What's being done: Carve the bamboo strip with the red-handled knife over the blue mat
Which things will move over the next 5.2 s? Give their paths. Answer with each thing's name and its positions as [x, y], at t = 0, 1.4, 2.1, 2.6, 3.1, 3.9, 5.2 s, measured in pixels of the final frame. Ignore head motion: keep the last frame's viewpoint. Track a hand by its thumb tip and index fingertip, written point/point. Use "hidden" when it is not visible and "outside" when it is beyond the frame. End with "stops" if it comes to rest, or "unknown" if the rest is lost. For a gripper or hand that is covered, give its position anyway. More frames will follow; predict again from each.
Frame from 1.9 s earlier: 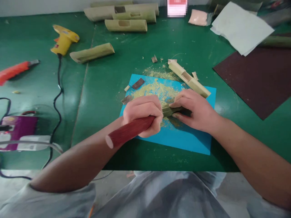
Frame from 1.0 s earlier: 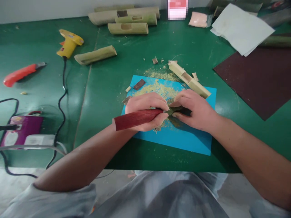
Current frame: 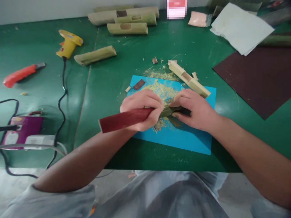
red wooden-handled carving knife: [133, 117] [136, 114] [143, 112] [142, 113] [139, 114] [130, 110] [169, 87]
dark green bamboo strip: [172, 110] [172, 111] [173, 110] [173, 110] [171, 111] [169, 111] [159, 122]
left hand: [163, 109]/[163, 114] [165, 109]/[165, 113] [171, 111]/[169, 113] [170, 111]/[169, 113] [167, 110]/[162, 117] [158, 105]/[157, 112] [160, 93]/[162, 88]
right hand: [173, 113]/[171, 110] [173, 113]/[170, 110] [173, 113]/[170, 110] [173, 113]/[170, 110] [173, 113]/[170, 110] [173, 113]/[171, 109] [160, 110]/[160, 84]

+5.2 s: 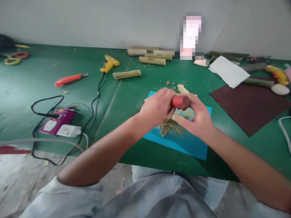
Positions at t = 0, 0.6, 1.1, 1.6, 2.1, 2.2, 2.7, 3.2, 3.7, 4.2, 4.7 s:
red wooden-handled carving knife: [178, 102] [182, 104] [183, 109] [183, 111] [185, 112] stops
dark green bamboo strip: [172, 123] [170, 118] [170, 119] [169, 119] stops
left hand: [172, 105]/[174, 102] [160, 120]/[162, 117] [161, 121]/[160, 118] [161, 120]/[160, 118] [161, 121]/[160, 119] [161, 121]/[160, 119] [161, 120]/[160, 118] [161, 120]/[162, 118] stops
right hand: [173, 115]/[176, 100] [181, 106]/[182, 101] [178, 113]/[180, 108] [174, 114]/[176, 112] [171, 113]/[173, 115] [171, 113]/[173, 115] [172, 113]/[173, 115] [172, 112]/[173, 116] [173, 113]/[179, 118] [173, 112]/[173, 116] [171, 112]/[172, 116]

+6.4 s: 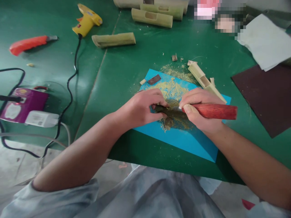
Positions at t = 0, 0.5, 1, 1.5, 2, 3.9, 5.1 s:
red wooden-handled carving knife: [206, 111] [207, 111] [206, 110] [206, 109] [207, 109] [217, 111] [217, 109]
right hand: [182, 104]/[181, 111] [184, 104]/[182, 110] [183, 103]/[182, 111] [181, 102]/[182, 110] [182, 103]/[184, 111] [196, 101]/[194, 110] [196, 99]/[194, 108]

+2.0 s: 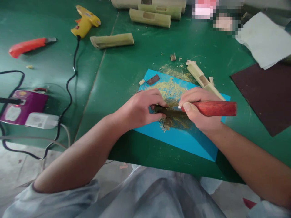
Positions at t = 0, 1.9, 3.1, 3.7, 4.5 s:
red wooden-handled carving knife: [206, 108] [216, 110] [216, 108] [216, 109] [222, 107]
right hand: [181, 102]/[183, 110] [194, 101]/[193, 109] [195, 98]/[193, 108] [193, 100]/[193, 110] [201, 96]/[198, 108]

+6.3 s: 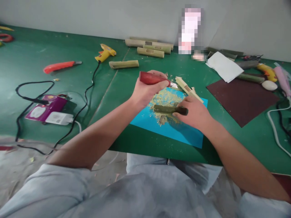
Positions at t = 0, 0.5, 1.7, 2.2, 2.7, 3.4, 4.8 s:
red wooden-handled carving knife: [157, 80] [153, 96] [149, 101] [152, 104] [153, 111] [150, 104] [151, 102]
left hand: [166, 82]/[164, 79] [161, 94]/[163, 95] [163, 98]/[161, 103] [166, 101]/[164, 104] [168, 108]/[166, 107] [168, 103]/[165, 101] [168, 102]/[168, 107]
right hand: [174, 112]/[178, 111] [175, 119]/[177, 115] [172, 118]/[175, 113] [170, 116]/[175, 115] [168, 116]/[172, 115] [171, 113]/[175, 111] [170, 112]/[173, 113]

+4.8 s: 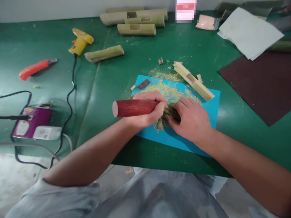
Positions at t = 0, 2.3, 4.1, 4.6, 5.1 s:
red wooden-handled carving knife: [140, 108] [137, 98] [142, 98] stops
left hand: [164, 104]/[165, 110] [163, 99]/[159, 109] [168, 98]/[162, 106] stops

